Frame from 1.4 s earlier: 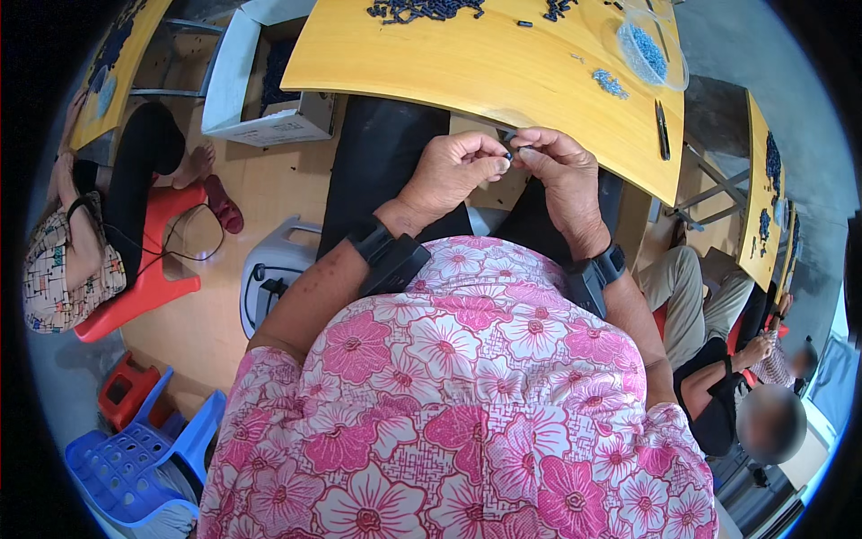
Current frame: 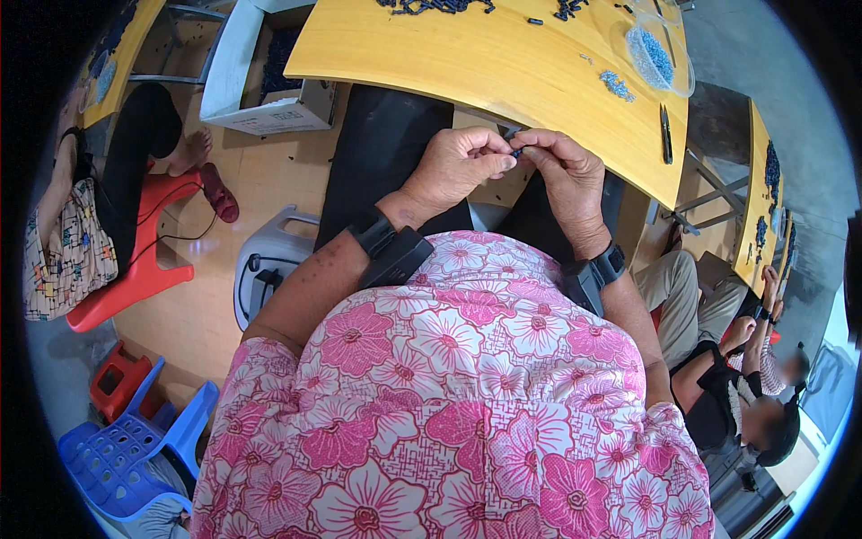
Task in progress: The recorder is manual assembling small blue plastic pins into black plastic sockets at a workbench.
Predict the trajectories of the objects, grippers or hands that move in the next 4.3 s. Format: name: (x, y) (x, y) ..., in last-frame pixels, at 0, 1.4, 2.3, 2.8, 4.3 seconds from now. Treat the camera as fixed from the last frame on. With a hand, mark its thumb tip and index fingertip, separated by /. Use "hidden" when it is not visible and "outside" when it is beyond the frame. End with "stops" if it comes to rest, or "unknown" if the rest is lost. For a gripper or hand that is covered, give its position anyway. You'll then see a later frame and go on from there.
right hand: (530, 153)/(520, 143) (528, 144)/(520, 135) (525, 146)/(514, 150) (526, 137)/(499, 159) (514, 162)/(504, 162)

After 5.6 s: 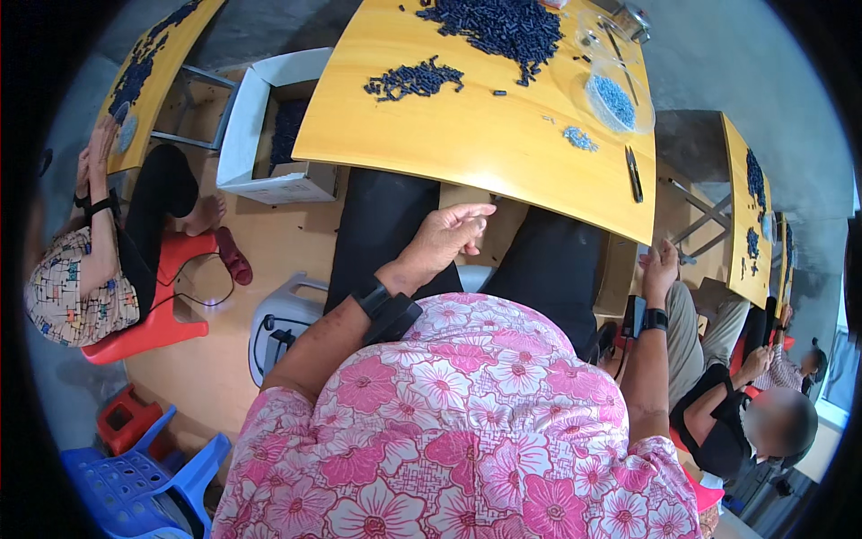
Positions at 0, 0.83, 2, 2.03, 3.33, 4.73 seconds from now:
black plastic socket: (500, 93) (500, 93) (501, 213) (499, 214) (484, 221) (486, 217)
left hand: (484, 224)/(494, 212) (483, 222)/(494, 209) (483, 218)/(489, 221) stops
right hand: (655, 247)/(662, 239) (518, 111)/(507, 88) (506, 218)/(509, 200) (505, 218)/(508, 201) (492, 223)/(488, 218) (549, 124)/(545, 121)

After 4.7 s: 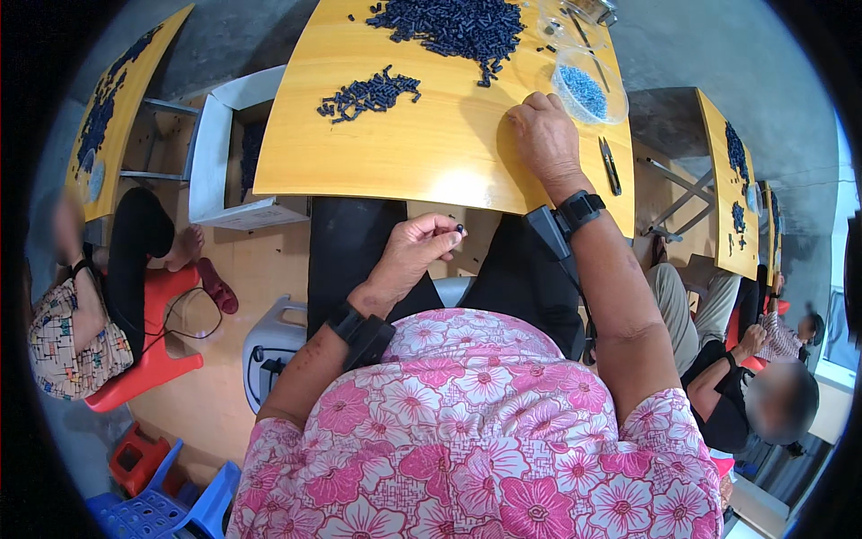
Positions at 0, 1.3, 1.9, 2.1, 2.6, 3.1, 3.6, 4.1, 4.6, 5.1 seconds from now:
small black plastic insert: (416, 97) (416, 97) (416, 97) (416, 97) (416, 97) (416, 97) (418, 102) (430, 110) (464, 166) (470, 215)
right hand: (520, 123)/(515, 120) (479, 240)/(472, 233) (475, 239)/(463, 220) (471, 234)/(466, 223) (476, 237)/(466, 228) (476, 245)/(459, 234) (441, 112)/(425, 102) (438, 114)/(432, 106) (465, 168)/(467, 164) (481, 210)/(470, 200)

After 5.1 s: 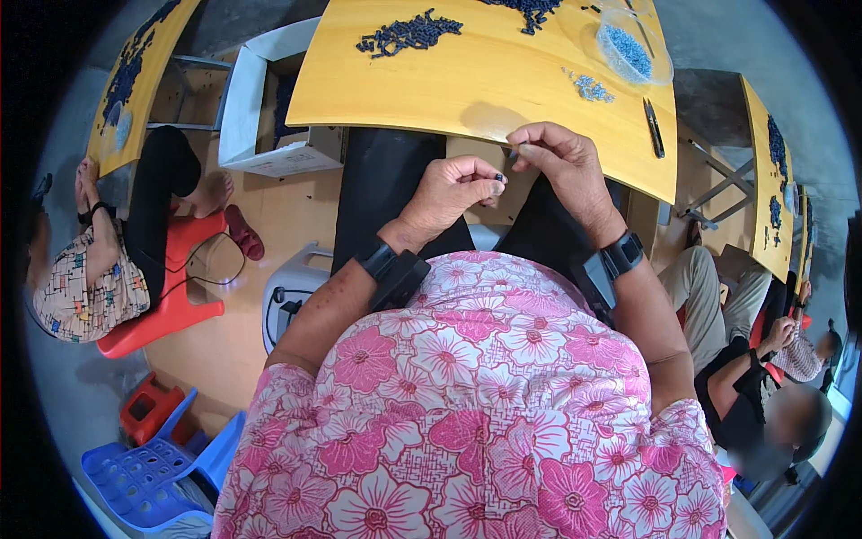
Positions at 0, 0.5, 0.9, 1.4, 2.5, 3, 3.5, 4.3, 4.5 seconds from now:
small black plastic insert: (513, 155) (504, 176) (506, 178) (506, 181) hidden hidden hidden hidden hidden
left hand: (498, 186)/(500, 182) (501, 191)/(502, 188) (503, 191)/(504, 188) (506, 192)/(503, 190) (499, 189)/(504, 189) (498, 182)/(501, 175) (497, 184)/(500, 178) (515, 192)/(517, 174) (517, 197)/(520, 177)
right hand: (524, 151)/(513, 141) (516, 174)/(503, 165) (515, 173)/(504, 165) (516, 175)/(505, 170) (515, 189)/(503, 174) (520, 167)/(503, 191) (511, 167)/(495, 187) (507, 191)/(500, 176) (507, 193)/(501, 180)

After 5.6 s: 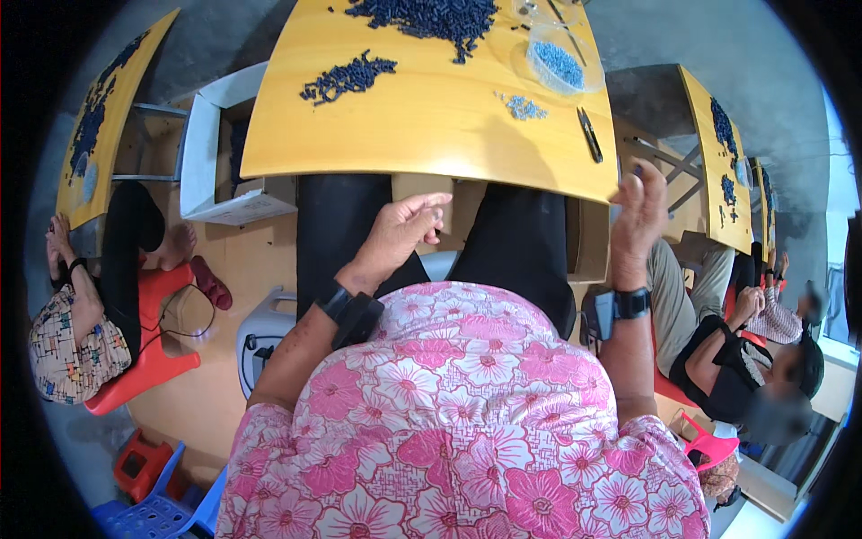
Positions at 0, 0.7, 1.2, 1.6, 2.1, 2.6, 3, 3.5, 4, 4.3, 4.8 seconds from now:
black plastic socket: hidden hidden hidden hidden (467, 72) (465, 75) (467, 78) (467, 77) (458, 110) (464, 126) (453, 183)
right hand: (632, 180)/(635, 165) (629, 159)/(630, 146) (501, 62)/(489, 51) (485, 65)/(480, 56) (483, 74)/(480, 66) (475, 77)/(470, 71) (481, 75)/(475, 69) (474, 82)/(470, 74) (465, 112)/(464, 104) (465, 135)/(463, 128) (466, 186)/(459, 173)

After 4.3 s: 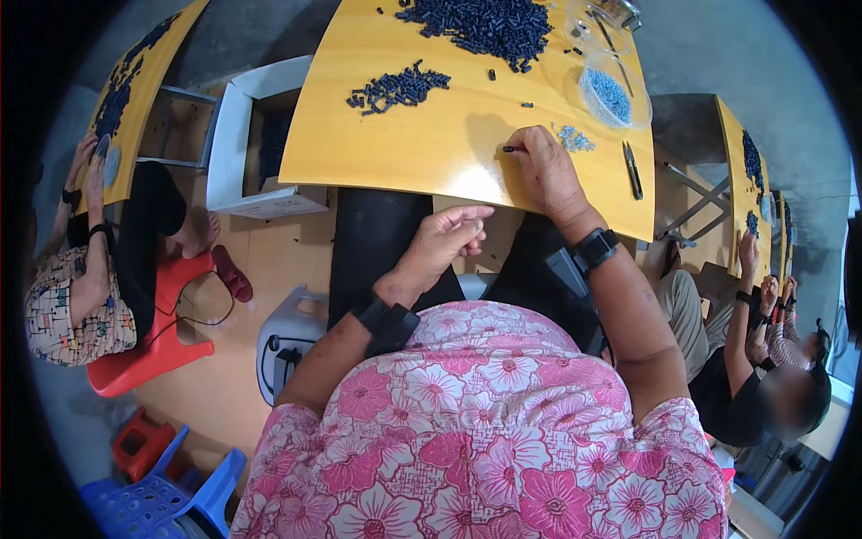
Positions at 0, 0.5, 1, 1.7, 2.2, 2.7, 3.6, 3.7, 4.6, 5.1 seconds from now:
black plastic socket: (510, 150) (496, 207) (486, 221) (488, 230) (487, 225) (488, 223) (486, 224) (486, 224) (491, 225) (496, 229)
small blue plastic pin: hidden hidden hidden hidden hidden (568, 153) (562, 171) (562, 171) (511, 213) (499, 226)
left hand: (478, 226)/(489, 215) (478, 218)/(488, 221) (482, 227)/(488, 227) (483, 235)/(490, 230) (483, 232)/(488, 228) (485, 230)/(490, 226) (484, 232)/(488, 228) (483, 231)/(488, 228) (487, 232)/(492, 229) (490, 239)/(493, 233)
right hand: (511, 159)/(509, 151) (508, 212)/(503, 198) (500, 227)/(495, 216) (496, 236)/(493, 227) (574, 174)/(576, 168) (578, 157)/(575, 152) (574, 179)/(569, 173) (574, 179)/(569, 173) (523, 217)/(521, 205) (507, 225)/(505, 213)

